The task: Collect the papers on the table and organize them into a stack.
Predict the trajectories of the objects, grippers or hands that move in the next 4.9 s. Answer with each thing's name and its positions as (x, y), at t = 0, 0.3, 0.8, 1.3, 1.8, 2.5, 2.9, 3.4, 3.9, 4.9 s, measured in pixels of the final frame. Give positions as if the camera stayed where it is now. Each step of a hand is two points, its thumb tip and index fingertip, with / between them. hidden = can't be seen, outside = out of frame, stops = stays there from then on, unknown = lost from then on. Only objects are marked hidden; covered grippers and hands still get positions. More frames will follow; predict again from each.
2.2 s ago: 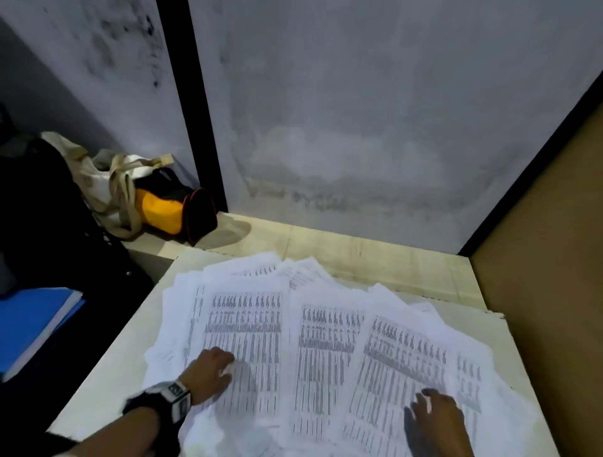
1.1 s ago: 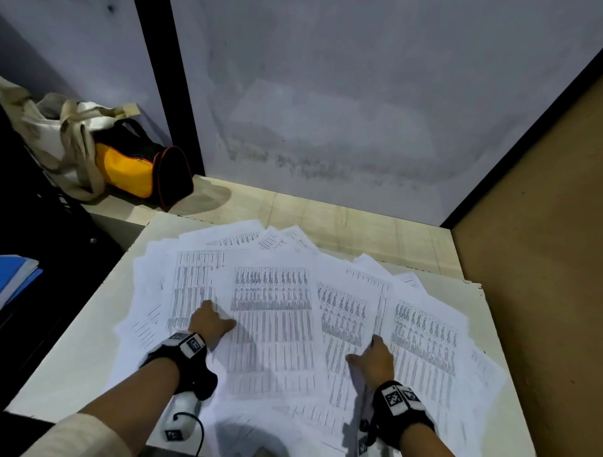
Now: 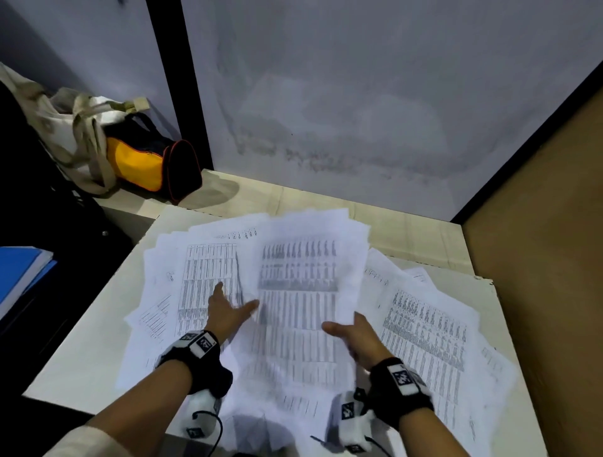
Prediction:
stack of printed papers: (300, 306) (320, 313) (348, 238) (351, 255) (359, 248) (350, 241) (352, 251) (355, 252) (304, 267) (292, 264)
bunch of printed sheets: (424, 353) (424, 353) (424, 353) (424, 353) (424, 353) (424, 353) (424, 353) (424, 353) (406, 345) (510, 270)
left hand: (264, 300)/(222, 283) (292, 307)/(283, 297) (308, 263)/(298, 253) (323, 277)/(311, 252) (326, 253)/(322, 220) (318, 239)/(319, 227) (324, 238)/(316, 217) (309, 264)/(299, 278) (273, 267)/(265, 282) (262, 264)/(253, 281)
right hand: (319, 324)/(324, 312) (349, 325)/(355, 317) (366, 281)/(372, 271) (378, 276)/(383, 263) (372, 262)/(385, 245) (378, 244)/(377, 232) (376, 244)/(384, 234) (393, 256)/(392, 250) (421, 357)/(470, 372) (554, 273)/(562, 263)

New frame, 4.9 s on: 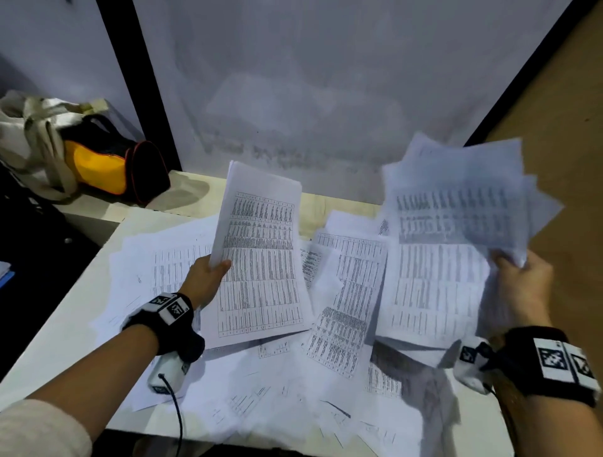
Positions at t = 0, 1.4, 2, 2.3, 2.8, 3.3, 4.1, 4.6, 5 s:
stack of printed papers: (259, 256) (328, 251) (329, 250) (328, 245) (321, 243) (276, 255) (267, 257) (253, 259) (279, 251)
few printed table sheets: (347, 303) (347, 303) (347, 303) (347, 303) (347, 303) (347, 303) (347, 306) (403, 281) (400, 227)
left hand: (229, 258)/(220, 275) (299, 253)/(292, 236) (305, 244)/(298, 236) (301, 232)/(295, 223) (291, 245)/(286, 237) (240, 254)/(235, 270) (235, 258)/(227, 276) (222, 255)/(214, 271) (271, 246)/(265, 259)
right hand: (492, 246)/(495, 237) (359, 257)/(369, 235) (352, 251)/(355, 247) (362, 236)/(363, 229) (352, 245)/(352, 251) (394, 329)/(419, 346) (341, 312)/(367, 316) (432, 292)/(432, 283) (420, 255)/(418, 237)

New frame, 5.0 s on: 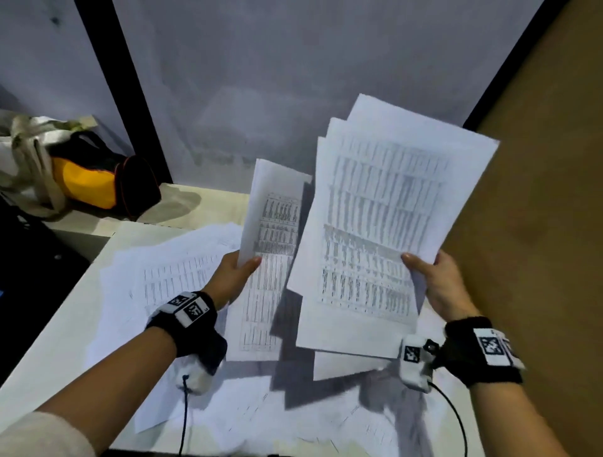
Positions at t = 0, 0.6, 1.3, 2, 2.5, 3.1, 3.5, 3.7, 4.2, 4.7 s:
stack of printed papers: (269, 259) (316, 209) (313, 238) (248, 269) (238, 278) (229, 280) (235, 282) (246, 280) (253, 282) (254, 285)
fanned bunch of printed sheets: hidden hidden hidden (356, 333) (333, 317) (326, 301) (350, 304) (353, 296) (360, 307) (382, 292)
left hand: (260, 255)/(255, 268) (277, 239)/(272, 228) (275, 227)/(278, 220) (214, 269)/(210, 285) (206, 280)/(200, 297) (196, 282)/(190, 301) (201, 283)/(196, 300) (212, 279)/(206, 296) (222, 280)/(214, 296) (222, 283)/(214, 299)
right hand: (404, 257)/(403, 239) (338, 248)/(348, 229) (345, 232)/(348, 221) (388, 315)/(409, 321) (350, 323)/(386, 340) (302, 318)/(328, 321) (370, 303)/(372, 300) (367, 307)/(370, 307) (374, 310)/(376, 304) (411, 284)/(410, 278)

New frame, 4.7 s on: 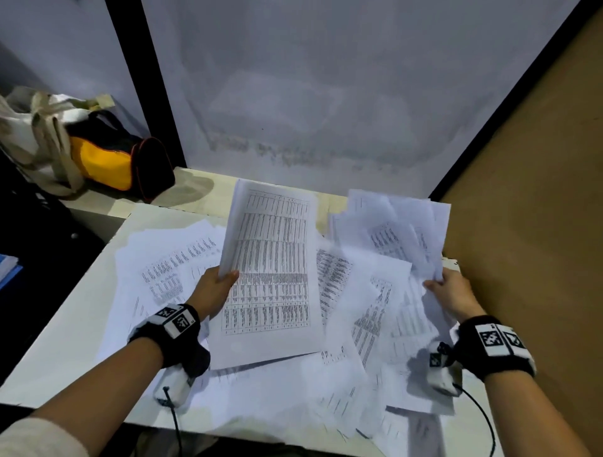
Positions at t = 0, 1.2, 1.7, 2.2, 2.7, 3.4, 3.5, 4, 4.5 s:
stack of printed papers: (269, 273) (272, 266) (297, 259) (326, 251) (331, 231) (323, 257) (324, 259) (311, 251) (320, 234)
fanned bunch of printed sheets: (396, 287) (491, 206) (345, 259) hidden hidden hidden hidden hidden hidden
right hand: (427, 281)/(426, 275) (564, 194)/(557, 213) (404, 256)/(396, 248) (374, 251)/(378, 243) (352, 250)/(356, 253) (367, 245)/(365, 232) (367, 244)/(365, 233) (347, 248)/(353, 241) (360, 224)/(360, 224)

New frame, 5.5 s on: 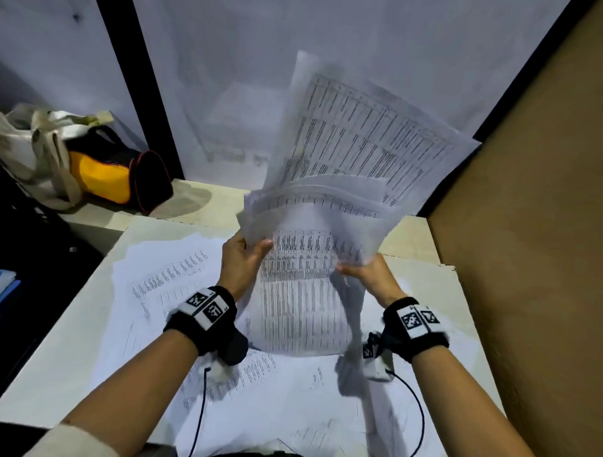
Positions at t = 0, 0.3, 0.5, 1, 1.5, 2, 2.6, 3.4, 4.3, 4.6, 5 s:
stack of printed papers: (309, 264) (315, 248) (318, 204) (308, 216) (306, 247) (305, 253) (302, 252) (298, 252) (305, 257) (310, 258) (315, 258)
left hand: (272, 240)/(268, 231) (283, 250)/(274, 253) (272, 220)/(276, 219) (267, 217)/(272, 213) (275, 240)/(268, 230) (278, 250)/(269, 233) (267, 261)/(257, 244) (268, 252)/(252, 231) (263, 247)/(257, 227) (239, 208)/(254, 216) (245, 275)/(237, 281)
right hand: (335, 267)/(340, 253) (346, 248)/(352, 253) (348, 221)/(350, 218) (338, 229)/(346, 221) (332, 233)/(352, 225) (342, 254)/(342, 243) (331, 272)/(335, 263) (335, 240)/(344, 226) (340, 251)/(346, 236) (349, 238)/(351, 228) (354, 239)/(355, 230)

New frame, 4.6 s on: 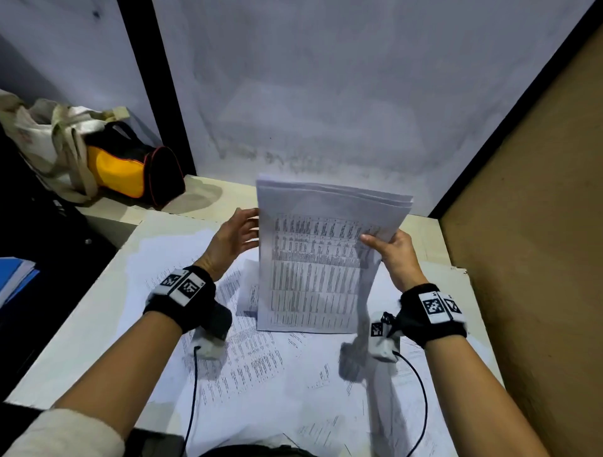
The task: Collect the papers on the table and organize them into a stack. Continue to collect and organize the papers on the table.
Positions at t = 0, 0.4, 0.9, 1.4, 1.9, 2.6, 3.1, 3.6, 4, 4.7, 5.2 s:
stack of printed papers: (320, 256) (325, 256) (333, 247) (329, 245) (332, 251) (334, 255) (333, 249) (299, 236) (302, 234) (301, 241) (304, 248)
bunch of loose white sheets: hidden hidden hidden hidden hidden hidden (420, 333) (420, 333) (416, 355) (427, 361) (435, 375)
left hand: (251, 205)/(266, 213) (255, 272)/(247, 277) (263, 204)/(263, 206) (265, 185)/(270, 185) (307, 261)/(261, 200) (297, 232)/(289, 210) (295, 250)/(292, 232) (267, 250)/(274, 260) (266, 251)/(270, 259) (268, 260)/(271, 273) (273, 263)/(268, 281)
right hand: (360, 237)/(362, 228) (365, 239)/(367, 229) (374, 228)/(376, 221) (372, 229)/(367, 219) (379, 236)/(378, 225) (354, 246)/(357, 242) (360, 253)/(363, 257) (421, 318)/(428, 332) (419, 349)/(433, 367) (435, 350)/(445, 357) (438, 323)/(444, 328)

